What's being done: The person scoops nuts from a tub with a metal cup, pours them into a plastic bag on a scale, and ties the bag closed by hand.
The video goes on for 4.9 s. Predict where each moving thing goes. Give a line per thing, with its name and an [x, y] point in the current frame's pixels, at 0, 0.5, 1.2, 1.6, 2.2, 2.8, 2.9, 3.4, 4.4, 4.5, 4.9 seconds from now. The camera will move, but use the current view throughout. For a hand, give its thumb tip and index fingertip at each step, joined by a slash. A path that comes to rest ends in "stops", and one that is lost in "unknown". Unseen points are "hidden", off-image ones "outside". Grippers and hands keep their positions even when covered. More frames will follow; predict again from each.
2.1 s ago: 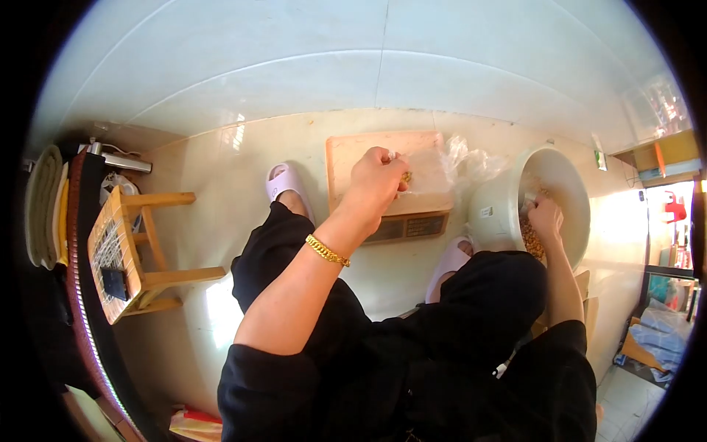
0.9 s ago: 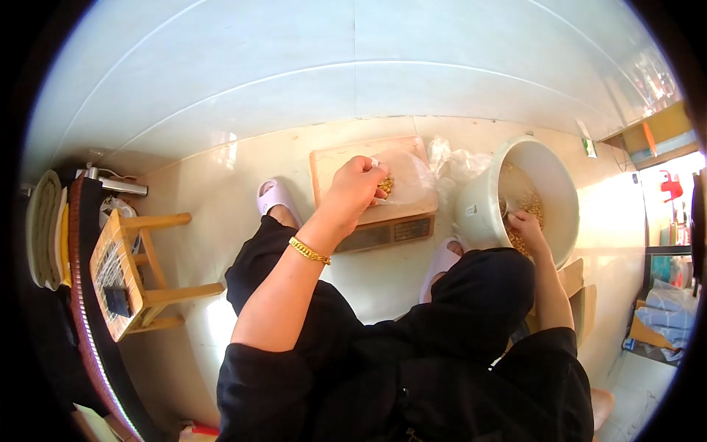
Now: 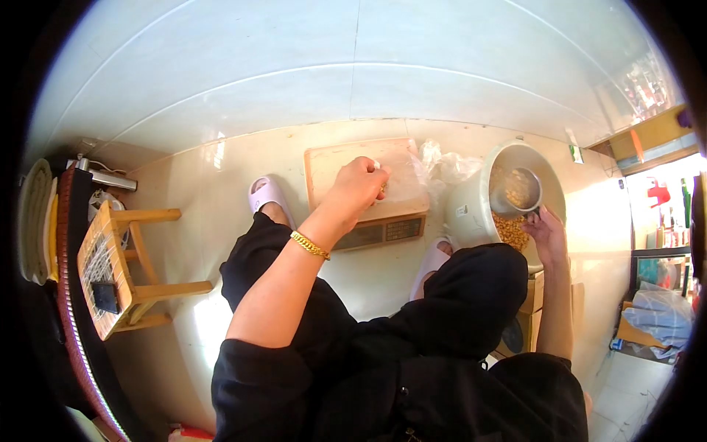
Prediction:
metal cup with handle: [517, 192] [438, 192] [393, 180] [381, 204] [380, 201] [371, 180] [368, 179] [373, 183] [365, 177] [360, 175] [426, 149]
clear plastic bag of nuts: [397, 181] [381, 183] [376, 177] [367, 178] [369, 175] [358, 179] [357, 180] [356, 187] [349, 189] [339, 192] [352, 188]
left hand: [388, 169]/[383, 176] [385, 172]/[379, 178] [369, 171]/[372, 175] [368, 176]/[368, 173] [355, 175]/[360, 172] [354, 171]/[359, 175] [352, 171]/[357, 175] [349, 172]/[351, 173] [345, 156]/[345, 154] [340, 154]/[342, 156] [339, 154]/[334, 155]
right hand: [544, 206]/[538, 213] [475, 184]/[472, 195] [420, 168]/[429, 180] [376, 188]/[378, 194] [369, 189]/[375, 188] [364, 189]/[368, 188] [364, 187]/[368, 187] [375, 172]/[392, 184] [363, 166]/[376, 179] [362, 161]/[374, 177] [458, 141]/[459, 176]

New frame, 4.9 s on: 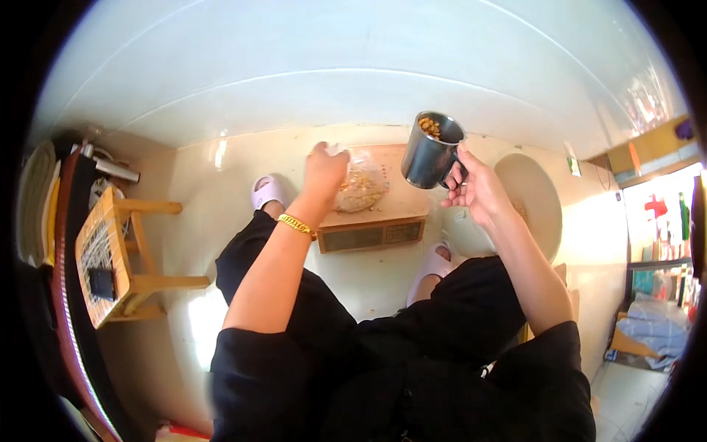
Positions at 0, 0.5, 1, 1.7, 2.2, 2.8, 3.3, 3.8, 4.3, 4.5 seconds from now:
metal cup with handle: [431, 150] [492, 136] [471, 135] [432, 188] [459, 159] [447, 156] [445, 156] [450, 170] [452, 168] [448, 155]
left hand: [347, 153]/[342, 154] [338, 221]/[335, 214] [340, 210]/[333, 206] [406, 172]/[407, 164] [376, 219]/[370, 210] [384, 208]/[382, 199] [376, 212]/[378, 204] [380, 150]/[375, 149] [372, 197]/[369, 187] [362, 266]/[366, 261]
right hand: [460, 144]/[461, 177] [508, 148]/[498, 180] [494, 152]/[488, 184] [445, 189]/[445, 207] [475, 166]/[475, 195] [471, 172]/[465, 193] [467, 169]/[465, 194] [464, 175]/[462, 195] [477, 177]/[476, 197] [480, 168]/[478, 189]

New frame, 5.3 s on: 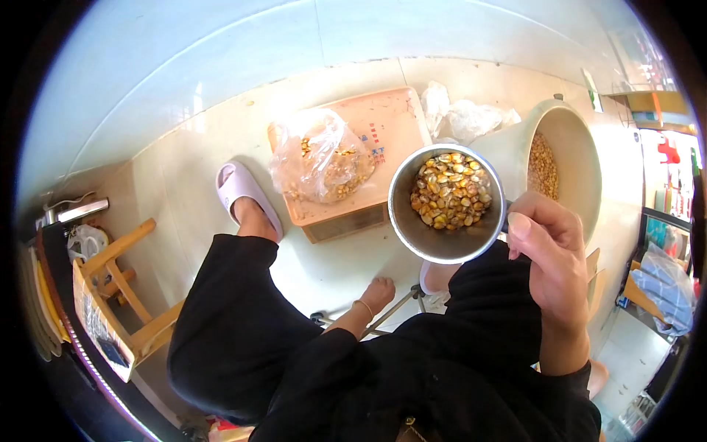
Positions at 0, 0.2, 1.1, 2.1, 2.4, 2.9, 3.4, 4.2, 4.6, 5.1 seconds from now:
metal cup with handle: [447, 203] [450, 215] [605, 233] [544, 213] [544, 213] [544, 213] [544, 213] [544, 213] [536, 198] [545, 207]
clear plastic bag of nuts: [321, 158] [321, 158] [358, 201] [339, 197] [340, 178] [369, 168] [368, 174] [366, 177] [366, 179] [359, 182]
left hand: [387, 291]/[386, 289] [378, 276]/[377, 275] [364, 197]/[353, 162] [340, 179]/[320, 156] [313, 150]/[306, 139] [341, 162]/[338, 167] [336, 178]/[325, 183] [321, 174]/[307, 151] [329, 175]/[316, 148] [315, 172]/[316, 172]
right hand: [516, 219]/[513, 235] [518, 227]/[513, 244] [637, 224]/[624, 252] [379, 197]/[370, 181] [397, 146]/[397, 143] [409, 138]/[405, 133] [448, 167]/[446, 158] [567, 197]/[567, 194] [529, 205]/[532, 202] [560, 199]/[556, 215]

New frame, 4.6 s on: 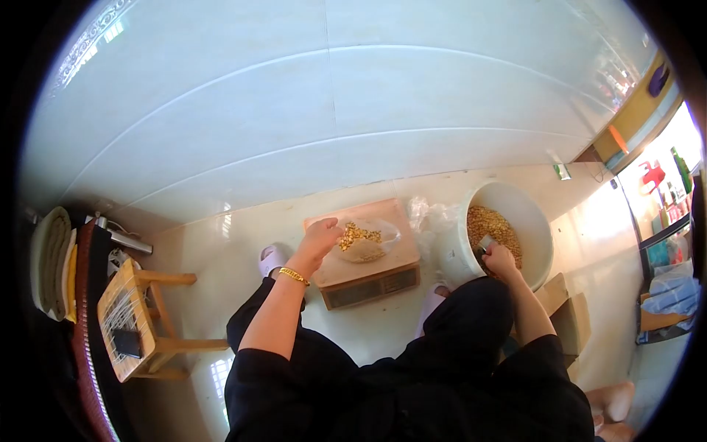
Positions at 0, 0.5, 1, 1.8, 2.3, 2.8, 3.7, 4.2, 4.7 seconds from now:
metal cup with handle: [487, 250] [493, 252] [466, 217] [360, 215] [365, 224] stops
left hand: [343, 228]/[337, 220] [336, 226]/[336, 231] [340, 222]/[339, 223] [317, 208]/[327, 216] stops
right hand: [483, 256]/[487, 255] [504, 243]/[505, 256] [500, 211]/[495, 218] [368, 209]/[371, 215] [359, 224]/[368, 224] [360, 227]/[370, 224] [363, 229]/[373, 230] stops

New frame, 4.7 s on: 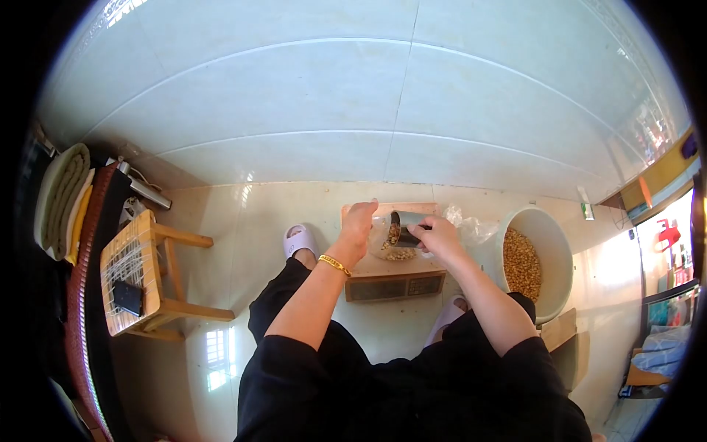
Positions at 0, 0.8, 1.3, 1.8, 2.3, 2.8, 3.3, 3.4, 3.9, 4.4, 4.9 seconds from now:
metal cup with handle: [411, 229] [414, 226] [511, 199] [522, 279] stops
left hand: [376, 199]/[375, 206] [380, 202]/[378, 207] [375, 198]/[372, 201] [379, 202]/[377, 205] [378, 208]/[377, 208] [371, 221]/[370, 222] [376, 267]/[367, 259] [384, 268]/[371, 260] [392, 266]/[382, 264] [387, 267]/[386, 267] [388, 268]/[389, 267]
right hand: [412, 228]/[418, 231] [420, 220]/[423, 225] [540, 198]/[538, 210] [532, 271]/[532, 275] [453, 252]/[448, 243] [427, 257]/[425, 248] [446, 265]/[448, 259] stops

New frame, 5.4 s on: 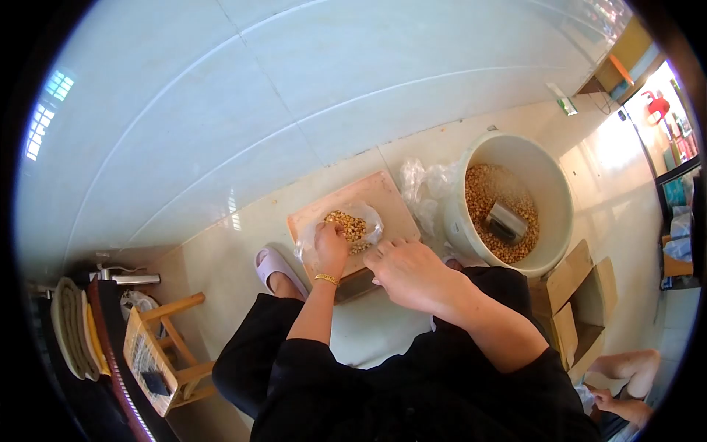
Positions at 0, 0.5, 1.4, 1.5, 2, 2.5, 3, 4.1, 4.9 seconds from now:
clear plastic bag of nuts: [347, 231] [349, 231] [349, 231] [347, 232] [347, 242] [339, 242] [332, 254] [356, 261] [328, 267]
left hand: [340, 233]/[339, 226] [384, 265]/[377, 260] [367, 250]/[367, 243] [354, 243]/[353, 236] [344, 263]/[335, 245] [312, 238]/[313, 227] [303, 232]/[310, 222] [366, 244]/[364, 226] [290, 231]/[302, 242]
right hand: [382, 278]/[380, 264] [380, 283]/[379, 269] [390, 276]/[386, 261] [389, 277]/[385, 264] [370, 234]/[376, 224] [356, 224]/[356, 226] [334, 236]/[329, 209] [375, 190]/[371, 213] [354, 222]/[359, 216]

